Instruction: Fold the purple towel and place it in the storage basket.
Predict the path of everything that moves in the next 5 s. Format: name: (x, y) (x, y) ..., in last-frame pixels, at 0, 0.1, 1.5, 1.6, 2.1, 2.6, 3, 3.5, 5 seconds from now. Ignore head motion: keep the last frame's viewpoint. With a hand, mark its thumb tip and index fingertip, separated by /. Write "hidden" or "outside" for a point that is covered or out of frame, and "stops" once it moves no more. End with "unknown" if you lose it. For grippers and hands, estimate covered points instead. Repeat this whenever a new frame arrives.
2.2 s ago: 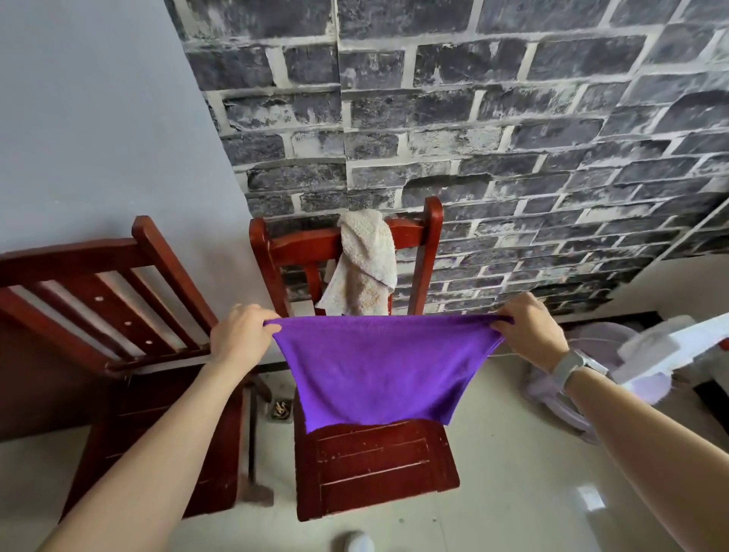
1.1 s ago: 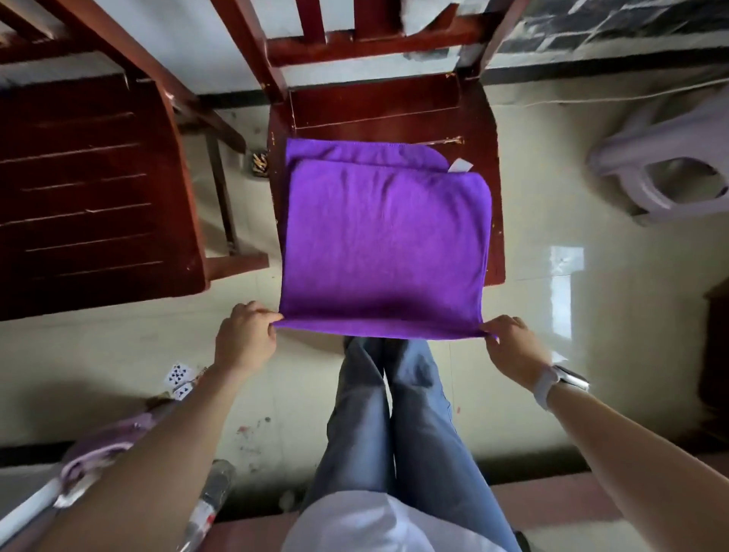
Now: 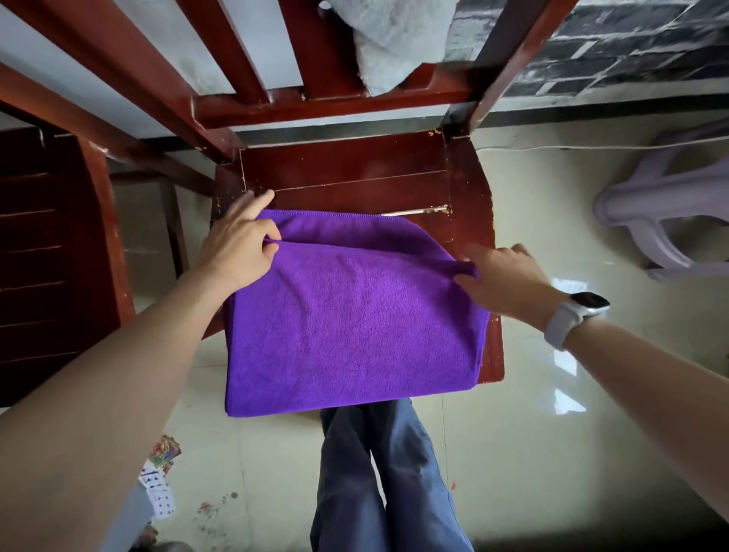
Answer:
purple towel: (355, 319) (354, 316) (328, 450) (322, 458) hidden hidden hidden hidden hidden
left hand: (272, 242)/(274, 241) (275, 241)/(278, 240) (154, 352)/(118, 371) (101, 365)/(57, 383) unknown
right hand: (456, 269)/(457, 258) (446, 264)/(444, 251) (613, 394)/(637, 406) (640, 386)/(654, 385) unknown

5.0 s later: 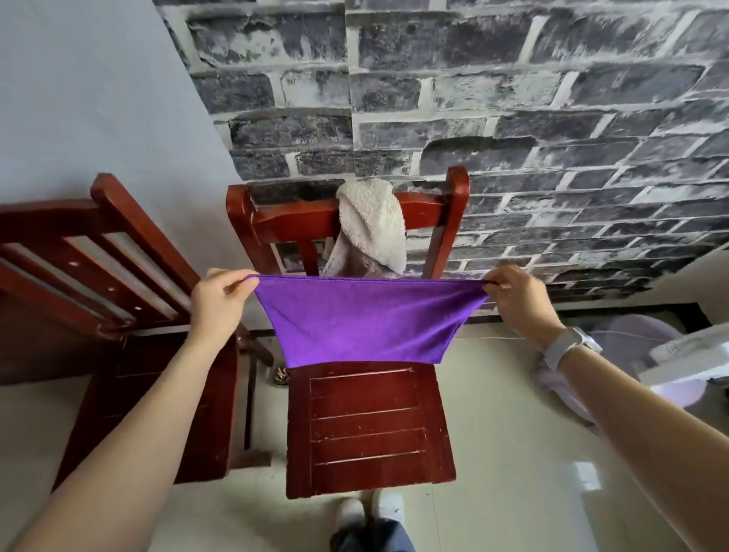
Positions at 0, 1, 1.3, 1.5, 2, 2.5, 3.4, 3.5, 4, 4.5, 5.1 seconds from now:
purple towel: (364, 319) (371, 423) (367, 400) (362, 360) (356, 337) (373, 433) (374, 424) (372, 424) (368, 423) (371, 422) (370, 413)
left hand: (253, 281)/(255, 272) (289, 491)/(291, 489) (286, 400)/(289, 394) (277, 342)/(279, 339) (262, 350)/(270, 345) (292, 526)/(299, 522) (296, 444)/(295, 446) (300, 443)/(295, 442) (325, 405)/(316, 384) (313, 381)/(312, 365) (315, 377)/(308, 361)
right hand: (487, 287)/(484, 283) (460, 481)/(457, 478) (453, 399)/(447, 395) (456, 343)/(451, 339) (463, 340)/(457, 334) (462, 501)/(456, 498) (370, 439)/(362, 420) (369, 434)/(361, 418) (357, 396)/(348, 380) (417, 369)/(420, 361) (415, 366)/(416, 350)

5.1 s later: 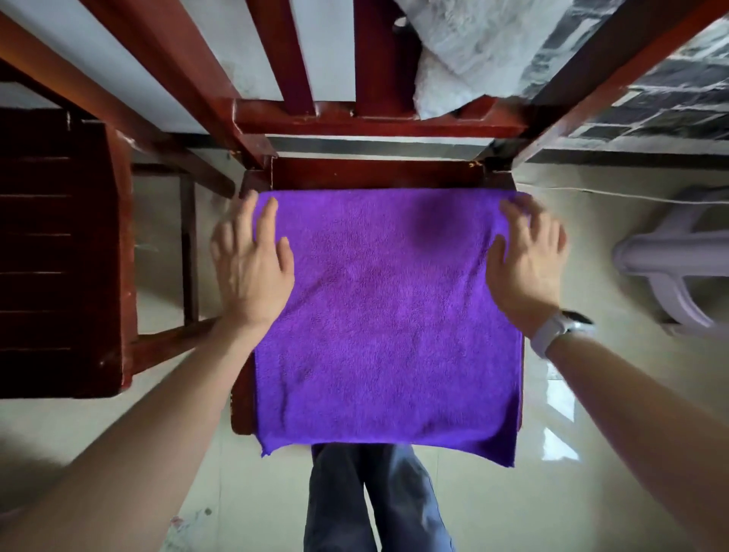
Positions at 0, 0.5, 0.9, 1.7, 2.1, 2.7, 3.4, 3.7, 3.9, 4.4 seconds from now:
purple towel: (390, 319) (387, 317) (387, 317) (389, 323) (389, 320) (378, 329) (376, 352) (377, 343) (376, 362) (376, 341)
left hand: (280, 235)/(267, 199) (299, 274)/(278, 233) (281, 316)/(258, 280) (263, 197)/(260, 182) (237, 178)/(235, 172) (201, 259)/(198, 251) (237, 428)/(239, 421) (235, 409)/(236, 405) (225, 355)/(222, 347) (193, 329)/(189, 325)
right hand: (499, 237)/(505, 201) (522, 258)/(543, 218) (540, 314)/(553, 282) (518, 201)/(518, 187) (548, 193)/(541, 182) (565, 279)/(566, 274) (530, 419)/(521, 406) (529, 418)/(517, 403) (547, 388)/(538, 377) (559, 373)/(558, 356)

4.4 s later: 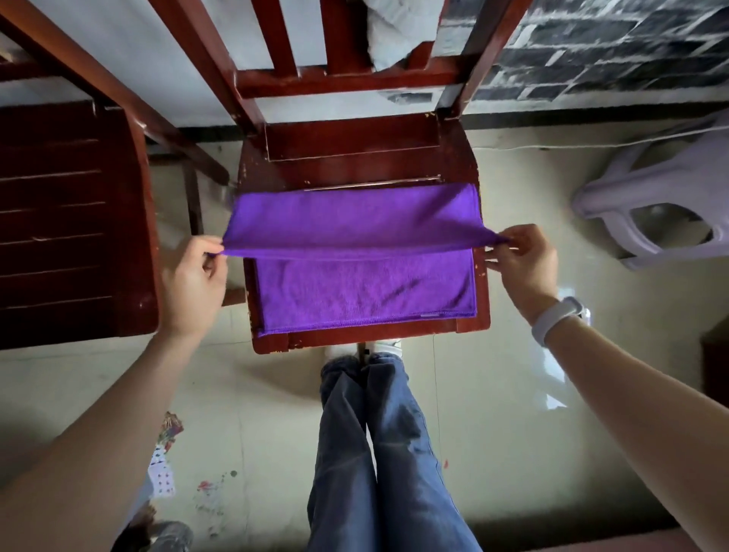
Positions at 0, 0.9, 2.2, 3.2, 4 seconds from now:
purple towel: (362, 250) (365, 272) (371, 271) (387, 254) (346, 266)
left hand: (219, 253)/(216, 251) (259, 338)/(260, 327) (295, 259)/(273, 229) (328, 262)/(328, 252) (320, 294)/(310, 287)
right hand: (502, 257)/(497, 241) (493, 316)/(480, 302) (468, 218)/(476, 195) (484, 218)/(485, 218) (302, 215)/(301, 201)

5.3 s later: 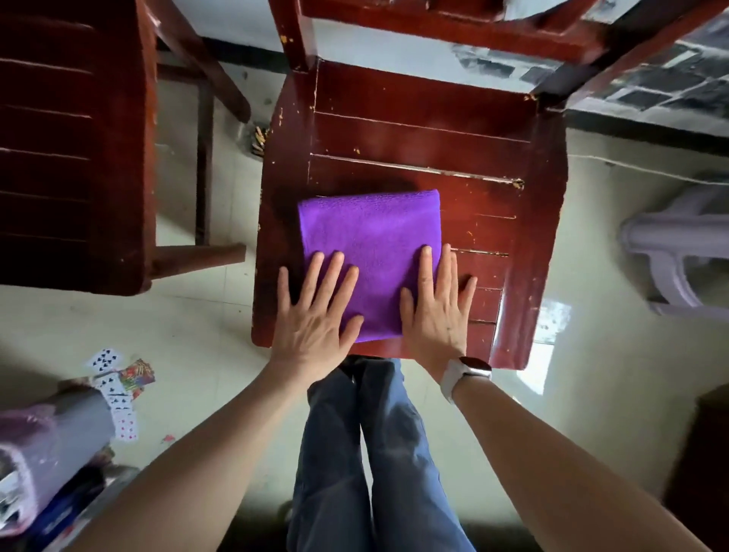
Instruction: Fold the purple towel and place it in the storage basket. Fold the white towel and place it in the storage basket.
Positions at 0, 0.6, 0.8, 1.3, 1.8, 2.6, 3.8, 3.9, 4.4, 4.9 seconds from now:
purple towel: (371, 259) (427, 248) (430, 241) (431, 244) (426, 244) hidden outside outside outside outside
left hand: (357, 318)/(349, 270) (355, 224)/(344, 197) (380, 224)/(376, 168) (380, 196)/(362, 181) (386, 193)/(376, 190) unknown
right hand: (410, 288)/(429, 248) (495, 246)/(509, 236) (485, 234)/(501, 194) (474, 262)/(490, 266) (471, 259)/(476, 259) unknown

